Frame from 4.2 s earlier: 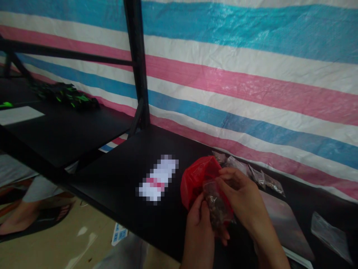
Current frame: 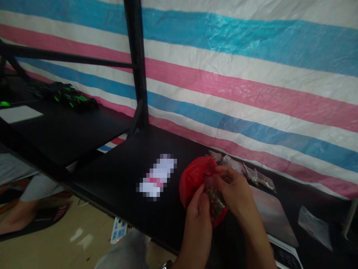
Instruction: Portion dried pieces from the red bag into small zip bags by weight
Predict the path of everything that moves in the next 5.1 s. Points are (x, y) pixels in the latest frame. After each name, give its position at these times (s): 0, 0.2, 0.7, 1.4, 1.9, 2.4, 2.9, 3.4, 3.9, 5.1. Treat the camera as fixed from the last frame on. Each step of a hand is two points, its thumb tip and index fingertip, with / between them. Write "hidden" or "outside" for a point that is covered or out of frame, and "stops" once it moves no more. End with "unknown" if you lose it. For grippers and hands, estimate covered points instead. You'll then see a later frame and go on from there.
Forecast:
small zip bag of dried pieces: (214, 197) (214, 195) (259, 200) (269, 213) (269, 213) (269, 213) (236, 206) (213, 196) (216, 191) (264, 211)
left hand: (205, 189)/(205, 183) (203, 190)/(203, 181) (211, 206)/(214, 188) (221, 218)/(227, 206) (237, 223)/(249, 223) (239, 223)/(253, 225) (237, 203)/(227, 193) (215, 185)/(215, 192) (211, 191)/(211, 181) (224, 213)/(227, 205)
right hand: (215, 174)/(213, 169) (216, 175)/(214, 170) (281, 191)/(275, 182) (301, 205)/(291, 200) (298, 211)/(286, 205) (290, 204)/(283, 199) (264, 191)/(258, 181) (218, 174)/(215, 169) (225, 178)/(222, 172) (296, 207)/(286, 203)

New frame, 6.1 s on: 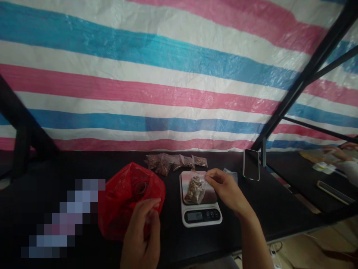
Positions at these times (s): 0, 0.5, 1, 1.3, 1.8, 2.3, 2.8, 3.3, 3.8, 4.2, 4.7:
small zip bag of dried pieces: (196, 189) (167, 204) (146, 209) (136, 209) (124, 212) (132, 209) (134, 212) (193, 165) (208, 167) stops
left hand: (154, 210)/(159, 203) (154, 206)/(159, 186) (130, 200)/(146, 196) (115, 199)/(131, 202) (106, 203)/(119, 199) (102, 207)/(122, 199) (99, 211)/(119, 204) (91, 221)/(103, 210) (88, 216)/(94, 203) (93, 206)/(97, 194) (84, 200)/(90, 181)
right hand: (204, 176)/(205, 180) (163, 203)/(172, 198) (140, 196)/(146, 188) (126, 193)/(135, 182) (100, 203)/(110, 189) (95, 210)/(105, 189) (105, 207)/(114, 195) (189, 152)/(195, 150) (200, 161)/(198, 164) (154, 209)/(149, 204) (164, 179)/(160, 179)

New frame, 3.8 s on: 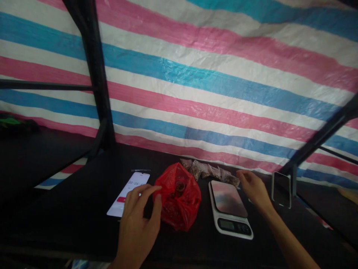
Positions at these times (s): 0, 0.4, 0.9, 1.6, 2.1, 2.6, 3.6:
red plastic bag: (177, 197) (175, 191) (185, 188) (179, 207) (184, 207) stops
small clear zip bag: (257, 199) (257, 199) (257, 199) (257, 199) (257, 199) (252, 196) outside
left hand: (158, 196)/(158, 188) (157, 190)/(155, 182) (158, 183)/(160, 170) (170, 216)/(163, 222) (146, 253)/(173, 232) (187, 258)/(210, 239) outside/(196, 263)
right hand: (233, 173)/(230, 175) (194, 206)/(190, 201) (210, 181)/(206, 180) (193, 218)/(201, 218) (265, 196)/(260, 196) (262, 203)/(260, 208) outside

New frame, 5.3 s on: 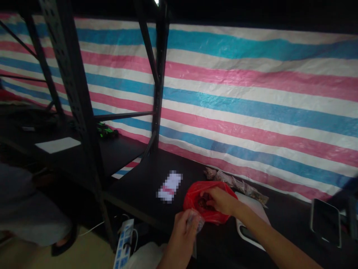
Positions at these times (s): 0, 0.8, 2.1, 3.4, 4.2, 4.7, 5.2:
small clear zip bag: (195, 224) (202, 214) (200, 209) (202, 196) (209, 197) (213, 192) (213, 202)
small clear scoop cup: (205, 198) (216, 202) (212, 196) (216, 188) (217, 192) (217, 188) (220, 196)
left hand: (197, 214)/(199, 218) (207, 206)/(207, 208) (204, 197)/(203, 200) (203, 195)/(204, 187) (220, 202)/(217, 186) (225, 197)/(223, 187) (221, 210)/(223, 188)
right hand: (208, 202)/(200, 199) (224, 210)/(214, 206) (216, 200)/(208, 194) (215, 195)/(211, 188) (225, 194)/(210, 190) (222, 190)/(207, 187) (225, 199)/(209, 192)

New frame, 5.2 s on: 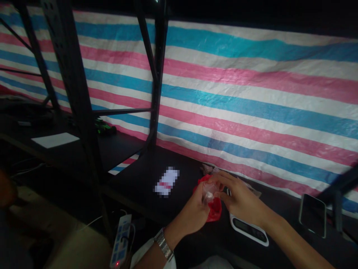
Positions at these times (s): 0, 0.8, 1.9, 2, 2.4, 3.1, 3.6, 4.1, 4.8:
red plastic bag: (210, 201) (202, 195) (208, 197) (209, 197) (210, 198) (208, 197) (206, 195) (210, 192) (212, 193)
small clear zip bag: (208, 196) (178, 187) (190, 198) (189, 196) (193, 199) (193, 199) (186, 196) (189, 185) (195, 187)
small clear scoop cup: (214, 189) (207, 203) (202, 196) (203, 196) (205, 193) (211, 201) (206, 198) hidden hidden
left hand: (215, 203)/(218, 182) (183, 185)/(182, 184) (200, 205)/(189, 184) (198, 201)/(188, 182) (200, 213)/(194, 186) (200, 208)/(195, 186) (193, 199)/(190, 183) (195, 193)/(195, 176) (200, 198)/(200, 180)
right hand: (219, 192)/(204, 185) (214, 209)/(202, 203) (212, 201)/(198, 195) (213, 202)/(199, 196) (213, 199)/(202, 192) (214, 204)/(203, 196) (207, 200)/(199, 192) (210, 198)/(201, 189) (209, 197)/(202, 193)

